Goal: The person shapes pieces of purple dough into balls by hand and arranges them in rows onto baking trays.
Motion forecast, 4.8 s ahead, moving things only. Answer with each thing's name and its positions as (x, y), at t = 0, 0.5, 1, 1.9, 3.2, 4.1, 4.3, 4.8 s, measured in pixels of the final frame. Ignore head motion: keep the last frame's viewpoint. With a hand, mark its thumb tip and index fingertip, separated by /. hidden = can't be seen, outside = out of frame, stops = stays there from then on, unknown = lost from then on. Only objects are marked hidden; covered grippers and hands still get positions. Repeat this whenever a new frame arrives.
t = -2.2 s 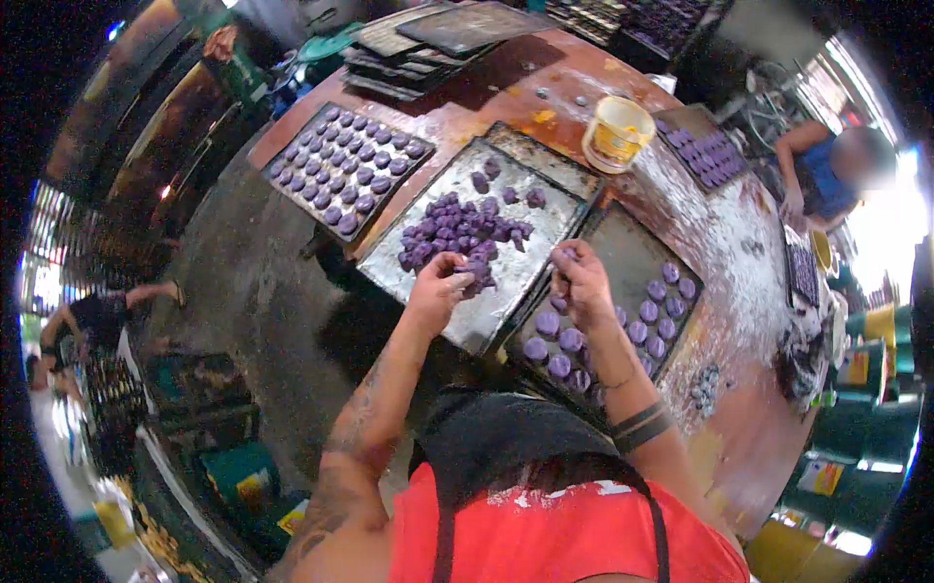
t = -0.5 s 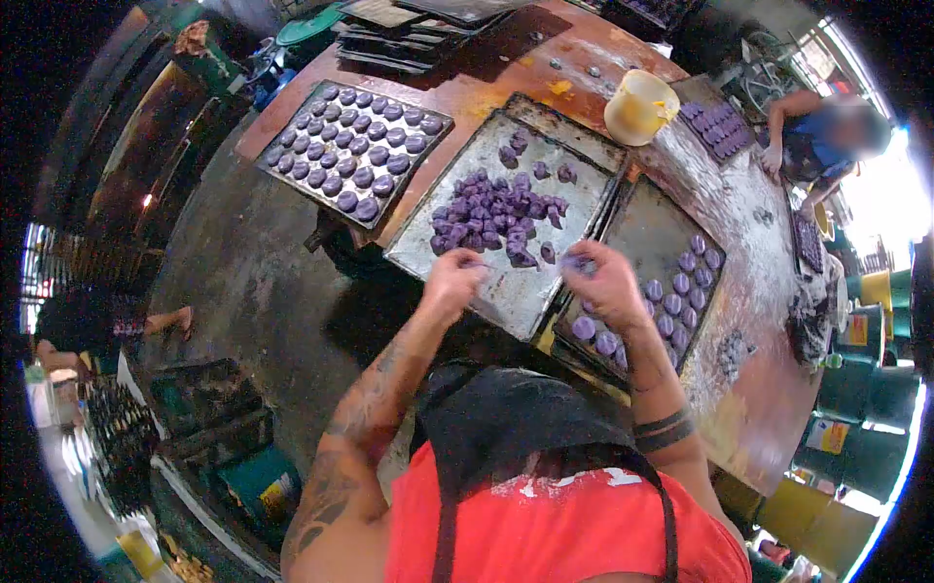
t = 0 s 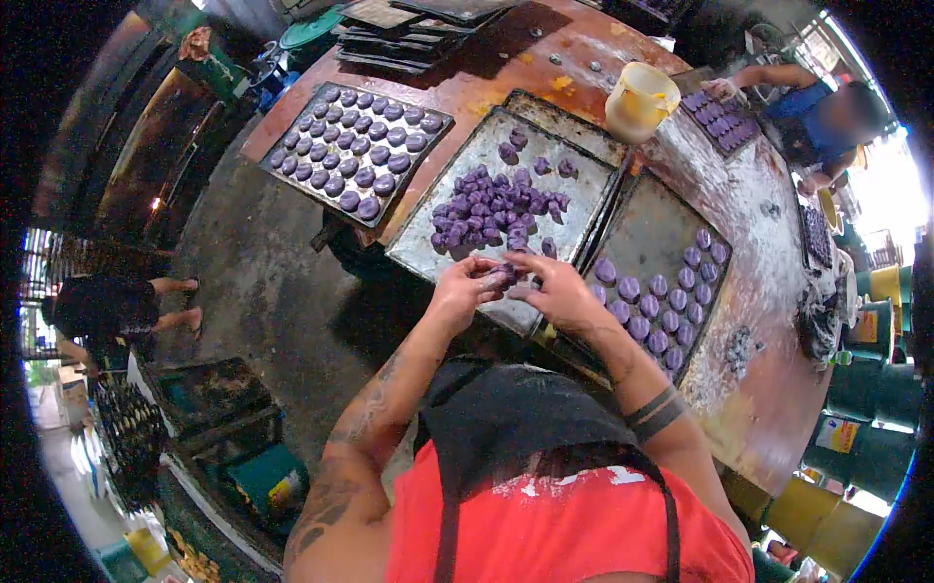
purple dough ball: (502, 275) (451, 270) (584, 278) (706, 284) (644, 269) stops
purple dough ball: hidden hidden hidden (568, 283) (551, 264) (740, 320) (751, 318) (758, 308)
left hand: (497, 273)/(498, 265) (452, 271)/(454, 263) (570, 272)/(565, 261) (695, 276)/(689, 264) (524, 266)/(514, 257) (689, 311)/(694, 296) (704, 305)/(705, 293) (713, 303)/(709, 283)
right hand: (512, 288)/(507, 261) (546, 287)/(543, 265) (594, 287)/(599, 263) (708, 295)/(717, 274) (633, 276)/(644, 255) (712, 317)/(717, 303) (719, 314)/(728, 294) (731, 294)/(733, 285)

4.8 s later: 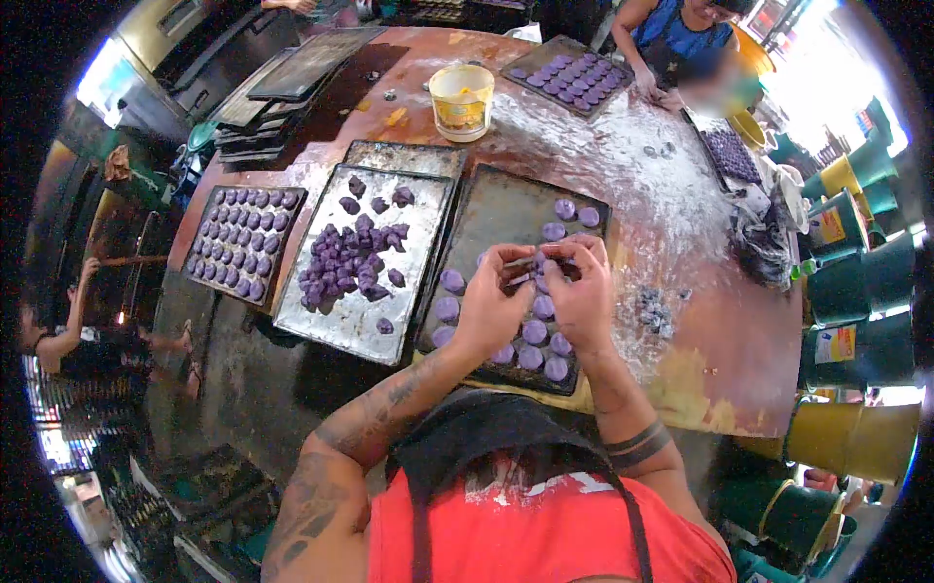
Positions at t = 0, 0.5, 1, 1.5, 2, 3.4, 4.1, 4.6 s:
purple dough ball: (534, 265) (537, 291) (514, 293) (486, 299) (458, 253) stops
purple dough ball: hidden hidden hidden hidden hidden (546, 291) (542, 289) (519, 277)
left hand: (533, 276)/(527, 256) (530, 277)/(541, 276) (509, 299)/(509, 289) (483, 295)/(485, 290) (368, 324)/(352, 293) (546, 291)/(547, 272) (547, 289)/(544, 270) (512, 295)/(504, 269)
right hand: (553, 258)/(553, 247) (514, 295)/(528, 275) (496, 318)/(498, 290) (475, 328)/(480, 293) (463, 257)/(469, 231) (555, 303)/(557, 288) (526, 302)/(533, 271) (519, 284)/(528, 276)

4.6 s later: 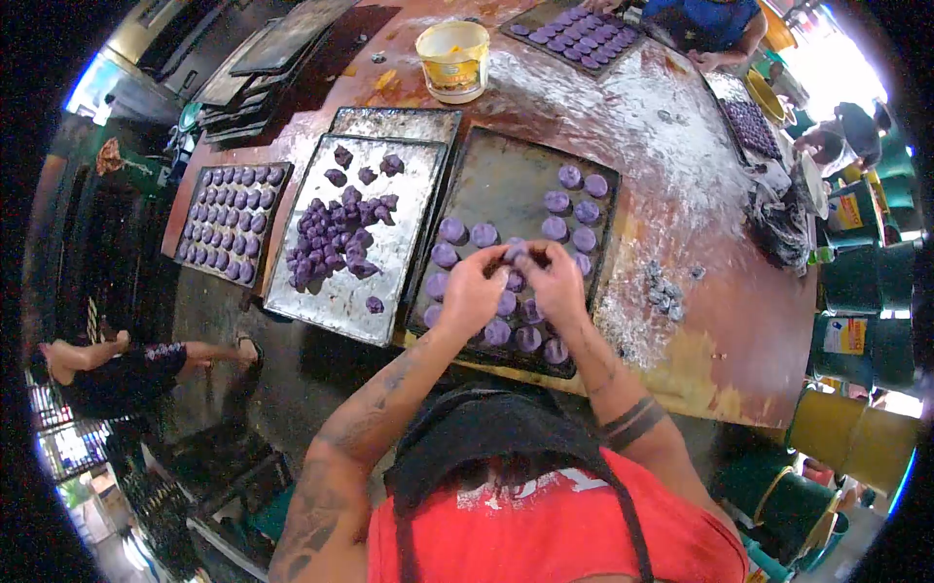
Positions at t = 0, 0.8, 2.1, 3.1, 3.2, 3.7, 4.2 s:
purple dough ball: (517, 252) (521, 217) stops
purple dough ball: (374, 305) (372, 301) (510, 245) (533, 193) stops
dark purple dough piece: hidden hidden hidden hidden hidden (410, 276) (342, 274)
left hand: (506, 274)/(499, 245) (374, 299)/(364, 291) (506, 239)/(508, 228) (516, 241)/(500, 201) (501, 250)/(491, 213) (419, 275)/(417, 267) (351, 275)/(348, 271)
right hand: (516, 262)/(526, 251) (653, 274)/(658, 257) (521, 253)/(516, 231) (536, 189)/(540, 183) (544, 192)/(543, 179) (642, 276)/(648, 264) (575, 266)/(571, 276)

